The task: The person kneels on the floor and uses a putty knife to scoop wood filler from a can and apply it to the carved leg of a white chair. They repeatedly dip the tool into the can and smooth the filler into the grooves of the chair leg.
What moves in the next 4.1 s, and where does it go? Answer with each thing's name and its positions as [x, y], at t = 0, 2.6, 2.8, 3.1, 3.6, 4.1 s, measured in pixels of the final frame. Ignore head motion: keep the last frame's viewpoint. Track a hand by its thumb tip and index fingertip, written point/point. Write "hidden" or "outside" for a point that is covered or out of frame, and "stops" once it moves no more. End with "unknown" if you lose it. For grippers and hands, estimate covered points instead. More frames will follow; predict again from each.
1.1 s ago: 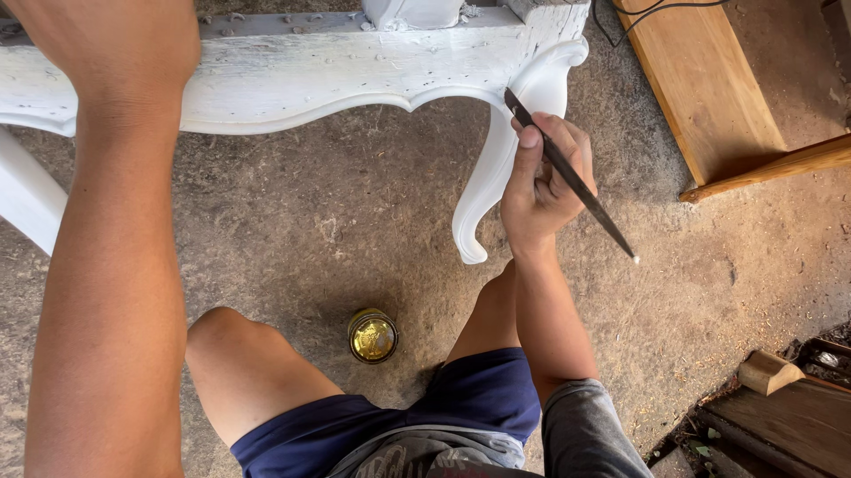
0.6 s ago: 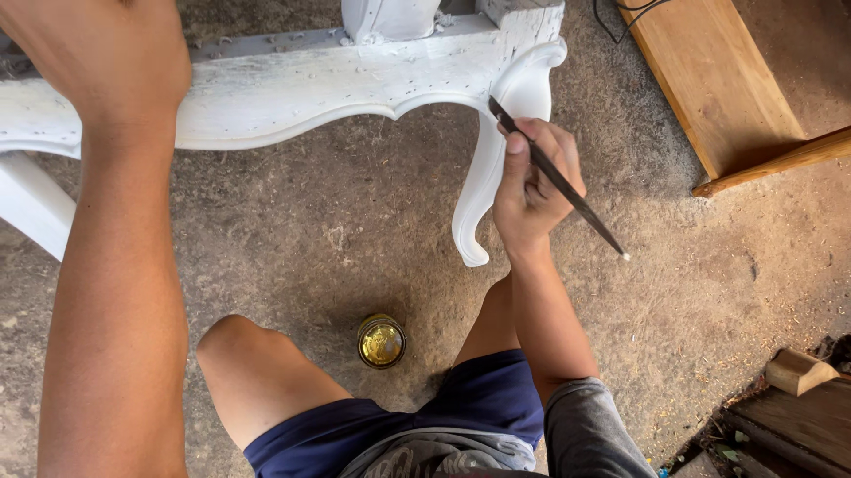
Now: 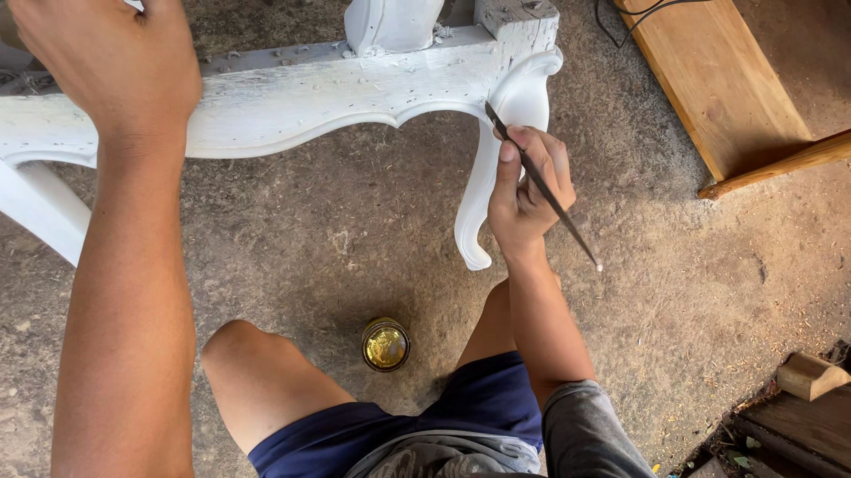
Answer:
slim metal putty knife: [541, 185] [493, 209] [489, 202] [481, 177] [486, 179] [490, 182]
right hand: [511, 146]/[516, 135] [483, 178]/[473, 154] [479, 177]/[469, 152] [474, 181]/[462, 153] [480, 185]/[467, 156] [479, 188]/[463, 153]

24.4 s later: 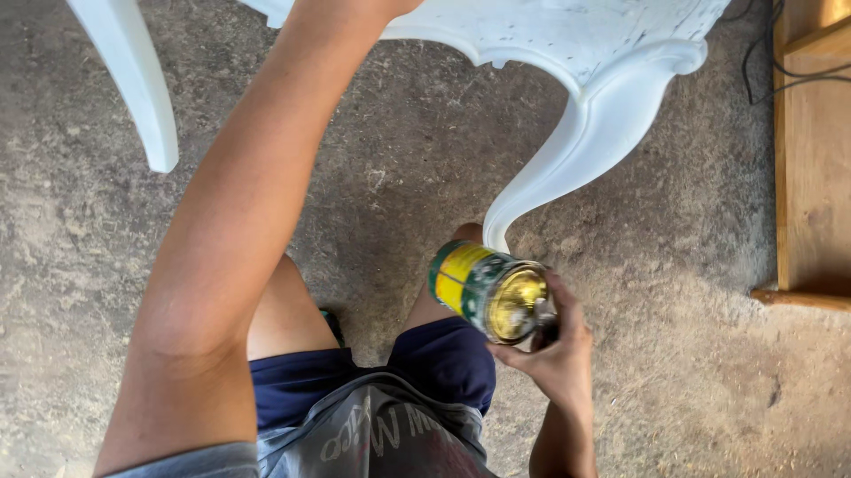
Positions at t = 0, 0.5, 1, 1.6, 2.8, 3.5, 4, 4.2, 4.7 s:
slim metal putty knife: [543, 316] [457, 324] [456, 316] [465, 289] [456, 257] [465, 283] [493, 243] [485, 244] [459, 246]
yellow and green wood filler can: [487, 289] [418, 304] [419, 305] [415, 267] [395, 258] [428, 281] [439, 284] [406, 267] [373, 229]
round gold can lid: [517, 304] [433, 312] [433, 311] [433, 277] [389, 251] [436, 285] [308, 229] [367, 233] hidden
right hand: [486, 342]/[549, 272] [423, 360]/[455, 277] [421, 356]/[454, 275] [415, 335]/[471, 237] [457, 279]/[438, 248] [470, 292]/[438, 281] [457, 270]/[436, 258] [443, 261]/[430, 249] [438, 259]/[457, 241]

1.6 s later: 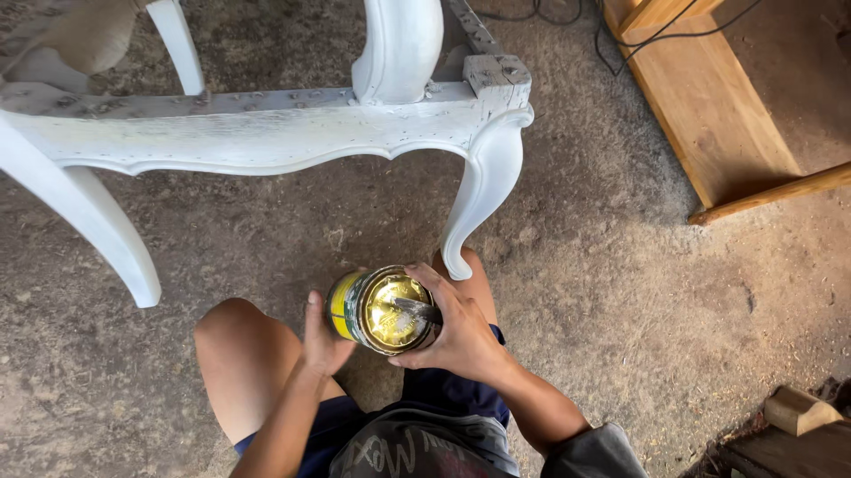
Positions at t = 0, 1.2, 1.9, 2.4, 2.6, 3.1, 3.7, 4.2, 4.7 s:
slim metal putty knife: [423, 311] [415, 288] [430, 307] [445, 265] [437, 268] [412, 278] [412, 289] [419, 275] [371, 308]
yellow and green wood filler can: [379, 308] [366, 307] [398, 316] [412, 316] [375, 311] [338, 288] [331, 298] [313, 320] [328, 312]
round gold can lid: [398, 311] [358, 303] [397, 316] [273, 305] [329, 293] hidden hidden hidden hidden
left hand: [310, 290]/[362, 273] [352, 304]/[355, 293] [427, 359]/[401, 271] [275, 338]/[279, 255] [290, 292]/[338, 259] [293, 305]/[339, 273] [273, 310]/[303, 274] [249, 317]/[299, 276] [255, 318]/[300, 272]
right hand: [395, 364]/[413, 267] [420, 305]/[399, 285] [435, 313]/[408, 313] [422, 298]/[402, 295] [408, 295]/[394, 288] [398, 294]/[410, 274] [428, 299]/[405, 291] [434, 281]/[430, 270] [400, 312]/[395, 304]

